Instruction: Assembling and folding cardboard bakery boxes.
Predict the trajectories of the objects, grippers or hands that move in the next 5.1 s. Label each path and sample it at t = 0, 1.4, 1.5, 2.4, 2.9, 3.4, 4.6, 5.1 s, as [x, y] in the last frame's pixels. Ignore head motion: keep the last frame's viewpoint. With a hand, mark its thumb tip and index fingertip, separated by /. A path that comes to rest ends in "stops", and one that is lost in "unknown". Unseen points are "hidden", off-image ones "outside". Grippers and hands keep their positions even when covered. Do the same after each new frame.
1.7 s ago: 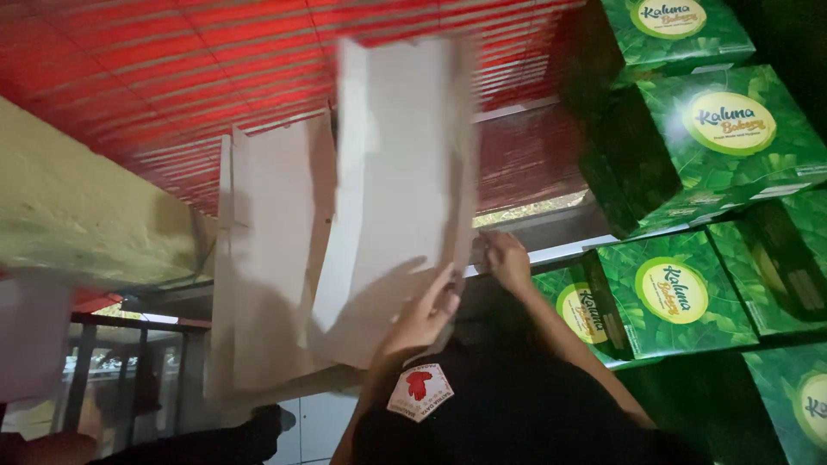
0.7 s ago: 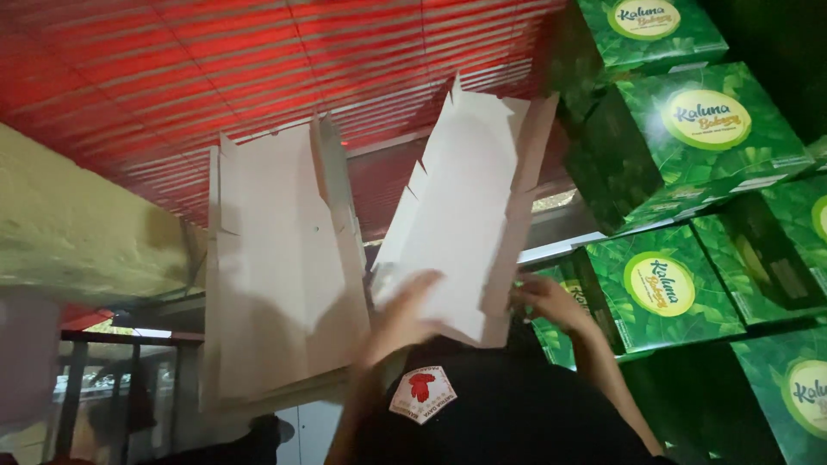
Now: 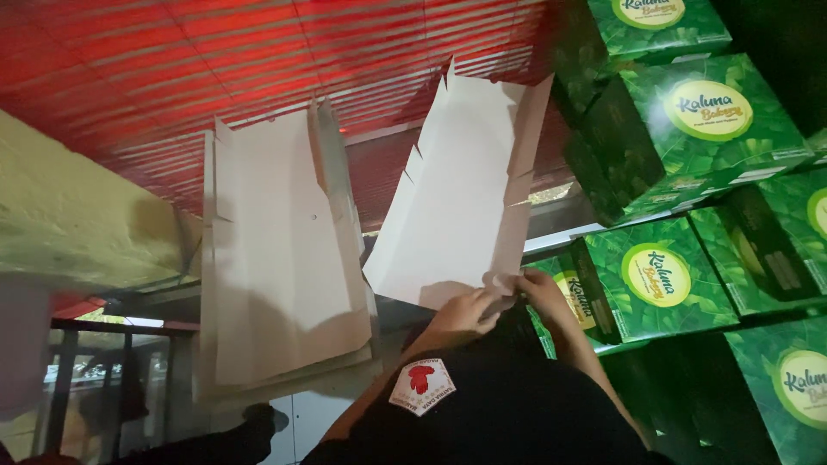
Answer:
green cardboard bakery box with white interior: [463, 194] [448, 209] [443, 213] [443, 205] [440, 205] [439, 209] [433, 231] [439, 220]
left hand: [496, 323]/[499, 296] [495, 296]/[483, 311] [497, 298]/[484, 315] [496, 291]/[494, 294] [499, 284]/[494, 284] [502, 294]/[497, 295] [497, 190]/[472, 154] [483, 230]/[477, 225]
right hand: [513, 279]/[510, 284] [509, 295]/[502, 302] [509, 295]/[501, 303] [502, 296]/[498, 301] [506, 286]/[507, 296] [510, 293]/[517, 301] [489, 338]/[505, 315] [513, 278]/[515, 265]

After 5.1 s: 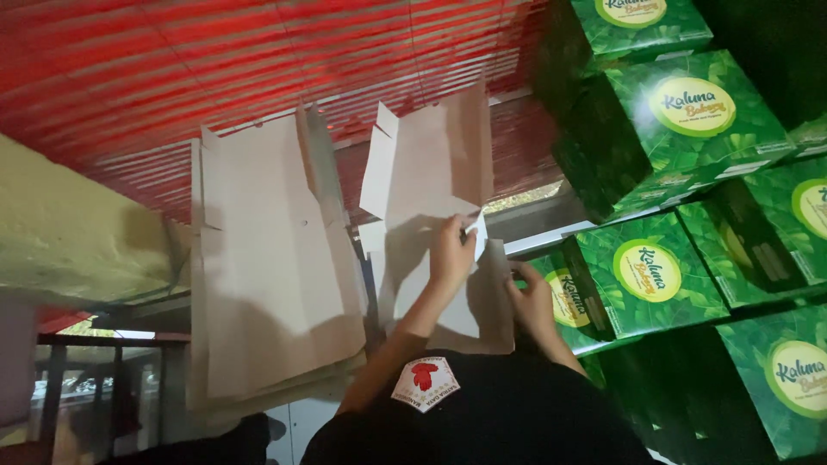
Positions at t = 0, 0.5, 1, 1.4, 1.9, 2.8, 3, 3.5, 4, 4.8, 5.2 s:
green cardboard bakery box with white interior: [430, 222] [419, 216] [421, 215] [425, 219] [426, 219] [426, 223] [419, 227] [396, 260] [408, 256] [419, 254] [417, 260]
left hand: [474, 231]/[468, 227] [473, 259]/[476, 242] [478, 262]/[479, 238] [483, 251]/[481, 243] [473, 246]/[476, 248] [483, 265]/[471, 262] [480, 253]/[476, 242] [475, 241]/[454, 231] [453, 234]/[444, 235] [482, 244]/[476, 234] [472, 245]/[472, 234]
right hand: [505, 278]/[506, 265] [496, 244]/[489, 246] [493, 243]/[489, 246] [490, 249]/[488, 253] [487, 248]/[484, 241] [495, 152]/[496, 138] [502, 167]/[506, 165] [490, 241]/[496, 236] [508, 210]/[506, 211] [489, 229]/[497, 227] [487, 257]/[498, 241]

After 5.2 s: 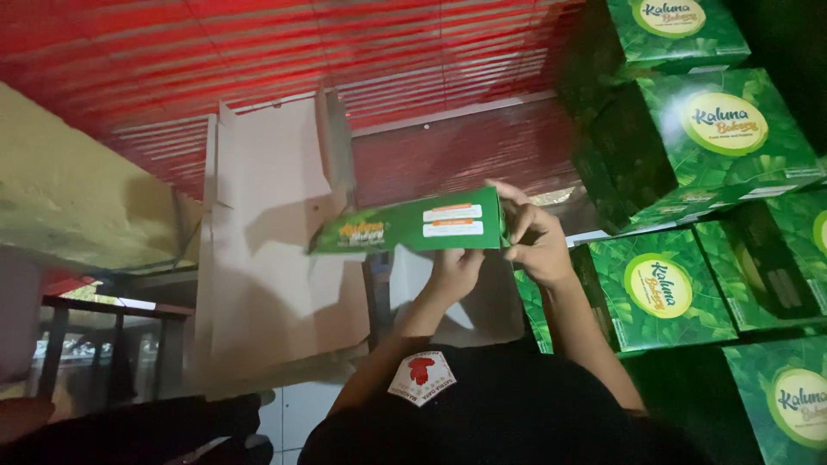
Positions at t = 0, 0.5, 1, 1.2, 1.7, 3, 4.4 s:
green cardboard bakery box with white interior: [433, 252] [427, 249] [458, 239] [459, 238] [506, 230] [498, 217] [482, 206]
left hand: [488, 241]/[489, 230] [481, 232]/[483, 229] [391, 232]/[361, 224] [384, 219]/[371, 199] [412, 222]/[416, 197] [424, 214]/[415, 206] [436, 228]/[408, 205]
right hand: [506, 254]/[517, 239] [494, 260]/[507, 240] [560, 211]/[562, 203] [573, 205]/[567, 190] [445, 235]/[459, 220] [442, 225]/[442, 205] [427, 207]/[427, 200]

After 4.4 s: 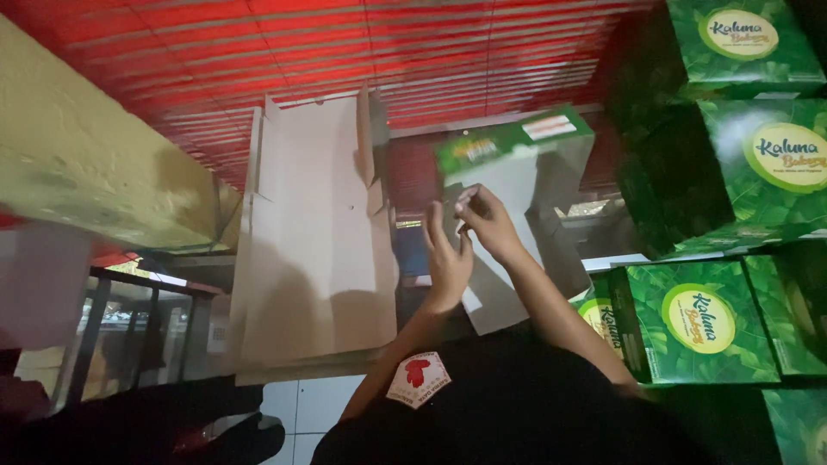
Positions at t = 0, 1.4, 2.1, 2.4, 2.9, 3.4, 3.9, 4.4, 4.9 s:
green cardboard bakery box with white interior: [517, 217] [550, 216] [541, 234] [532, 233] [534, 229] [535, 229] [522, 220] [511, 224] [519, 245]
left hand: [467, 234]/[442, 207] [450, 243]/[447, 234] [456, 249]/[448, 241] [455, 252]/[443, 247] [458, 252]/[454, 253] [454, 252]/[453, 250] [461, 261]/[455, 244] [449, 254]/[439, 229] [445, 238]/[441, 234]
right hand: [460, 211]/[460, 205] [487, 218]/[493, 215] [462, 257]/[464, 246] [471, 264]/[467, 251] [465, 248]/[465, 244] [462, 246]/[457, 243] [465, 247]/[459, 240] [551, 226]/[564, 213] [569, 230]/[564, 225]

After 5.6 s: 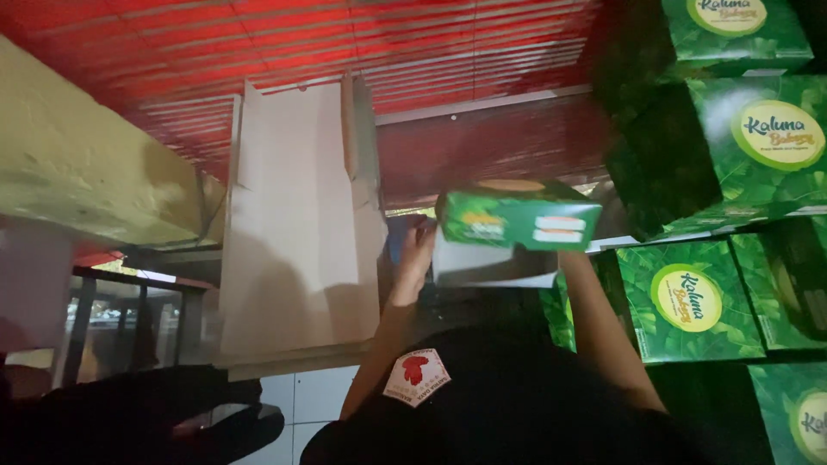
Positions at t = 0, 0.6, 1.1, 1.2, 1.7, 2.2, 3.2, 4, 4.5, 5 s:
green cardboard bakery box with white interior: [512, 230] [503, 227] [501, 262] [501, 256] [509, 243] [513, 242] [522, 236] [520, 239] [518, 243] [509, 241]
left hand: [431, 230]/[428, 222] [435, 248]/[437, 249] [438, 254]/[437, 251] [440, 255]/[437, 253] [443, 255]/[441, 253] [444, 253]/[445, 254] [452, 267]/[447, 257] [449, 271]/[448, 268] [452, 282]/[444, 274] [444, 265]/[431, 252]
right hand: [555, 198]/[544, 197] [577, 234]/[568, 232] [539, 340]/[542, 344] [533, 345]/[534, 342] [497, 320]/[497, 307] [459, 286]/[457, 268] [487, 290]/[481, 275] [462, 280]/[462, 268] [478, 281]/[477, 265] [487, 279]/[484, 263]

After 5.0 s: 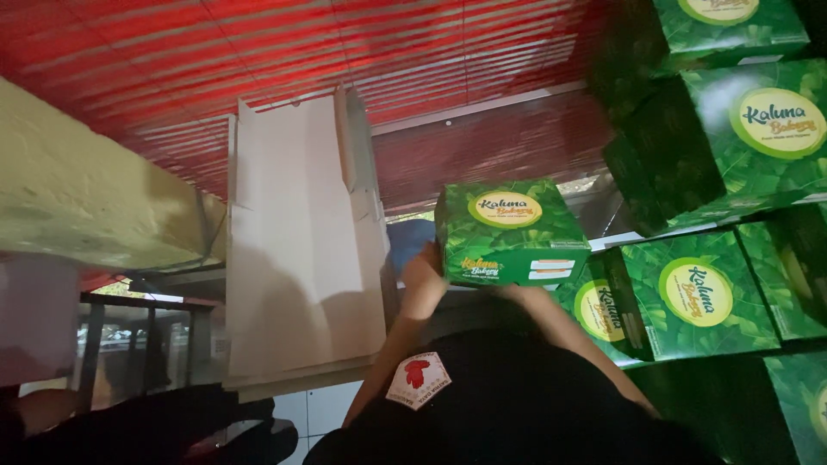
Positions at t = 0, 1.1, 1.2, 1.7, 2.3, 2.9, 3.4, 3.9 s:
green cardboard bakery box with white interior: [509, 234] [503, 228] [500, 231] [498, 229] [494, 231] [495, 230] [492, 219] [491, 210]
left hand: [446, 261]/[433, 249] [429, 217]/[431, 201] [425, 222]/[424, 210] [456, 243]/[432, 224] [449, 248]/[426, 231] [453, 264]/[438, 243] [450, 249]/[442, 246] [446, 254]/[437, 240]
right hand: [490, 274]/[486, 258] [557, 229]/[558, 206] [555, 230]/[557, 210] [561, 239]/[557, 217] [556, 242]/[556, 222] [550, 254]/[547, 232] [546, 241]/[544, 222] [554, 240]/[559, 224]

